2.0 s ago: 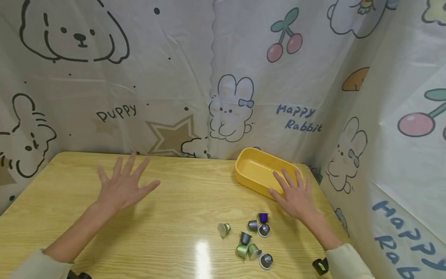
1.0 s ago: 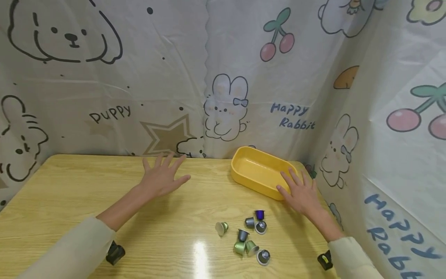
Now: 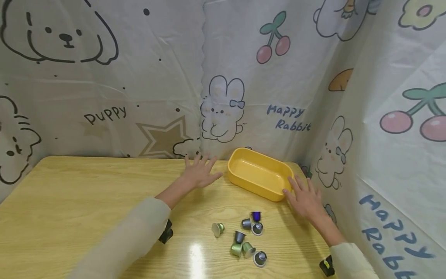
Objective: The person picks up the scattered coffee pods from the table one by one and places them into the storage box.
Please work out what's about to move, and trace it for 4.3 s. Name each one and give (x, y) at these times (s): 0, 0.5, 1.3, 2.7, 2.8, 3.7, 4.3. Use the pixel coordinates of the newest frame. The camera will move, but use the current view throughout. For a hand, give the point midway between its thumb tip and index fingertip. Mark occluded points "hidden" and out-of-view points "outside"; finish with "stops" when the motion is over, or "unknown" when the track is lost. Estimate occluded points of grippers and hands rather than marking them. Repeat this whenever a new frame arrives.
left hand: (219, 163) (226, 161) (231, 161) unknown

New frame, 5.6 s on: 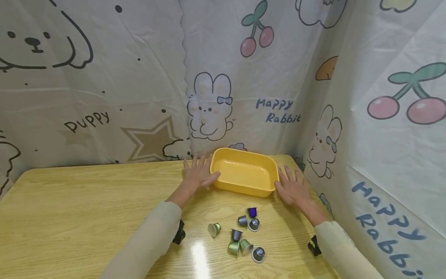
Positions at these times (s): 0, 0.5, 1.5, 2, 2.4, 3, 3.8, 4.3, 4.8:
yellow plastic storage box: (245, 172) (238, 170) (217, 170) (204, 178) (196, 184) (184, 191) (179, 194) stops
left hand: (215, 161) (208, 160) (184, 163) (169, 171) (161, 179) (149, 186) unknown
right hand: (277, 172) (271, 170) (253, 169) unknown

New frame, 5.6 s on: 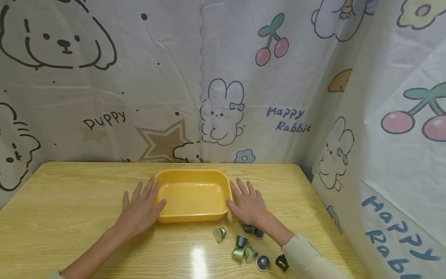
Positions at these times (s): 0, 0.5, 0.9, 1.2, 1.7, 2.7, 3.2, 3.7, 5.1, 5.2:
purple coffee pod: (258, 220) (258, 220) (258, 220) (258, 220) (258, 220) (258, 217) (260, 215) (260, 215) (237, 190) (233, 188)

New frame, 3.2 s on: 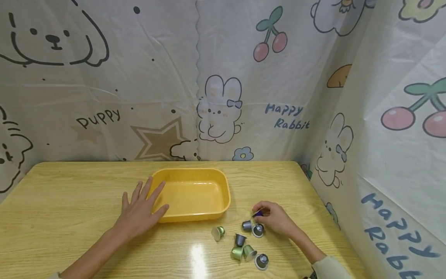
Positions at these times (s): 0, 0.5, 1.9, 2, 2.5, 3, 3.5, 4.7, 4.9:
purple coffee pod: (259, 214) (259, 213) (235, 189) (231, 187) (214, 181) (194, 180) (184, 181) (179, 184) (178, 186)
right hand: (252, 213) (253, 213) (229, 190) (226, 189) (209, 184) (191, 182) (180, 183) (176, 186) (175, 187)

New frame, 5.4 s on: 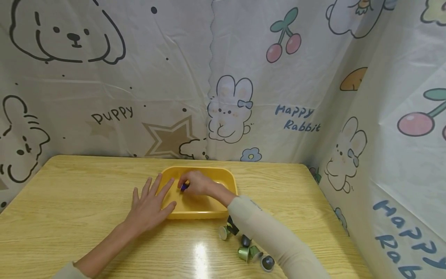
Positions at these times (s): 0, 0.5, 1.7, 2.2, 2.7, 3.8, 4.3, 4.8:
right hand: (183, 188) (182, 189) (185, 183) (203, 175) (230, 177) (253, 204) (256, 216) (257, 222)

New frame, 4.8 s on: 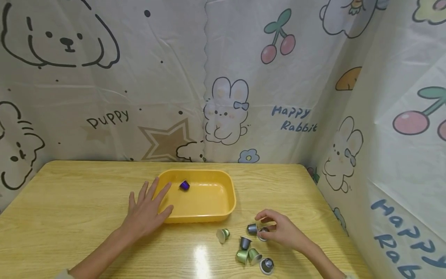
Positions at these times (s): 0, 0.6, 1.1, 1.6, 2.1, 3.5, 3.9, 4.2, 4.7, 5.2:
dark gray coffee pod: (263, 234) (263, 234) (263, 233) (263, 232) (267, 230) (255, 196) (242, 192) (234, 190) (220, 186) (209, 185)
right hand: (255, 224) (256, 229) (258, 230) (260, 231) (263, 228) (252, 196) (239, 191) (232, 190) (219, 186) (209, 186)

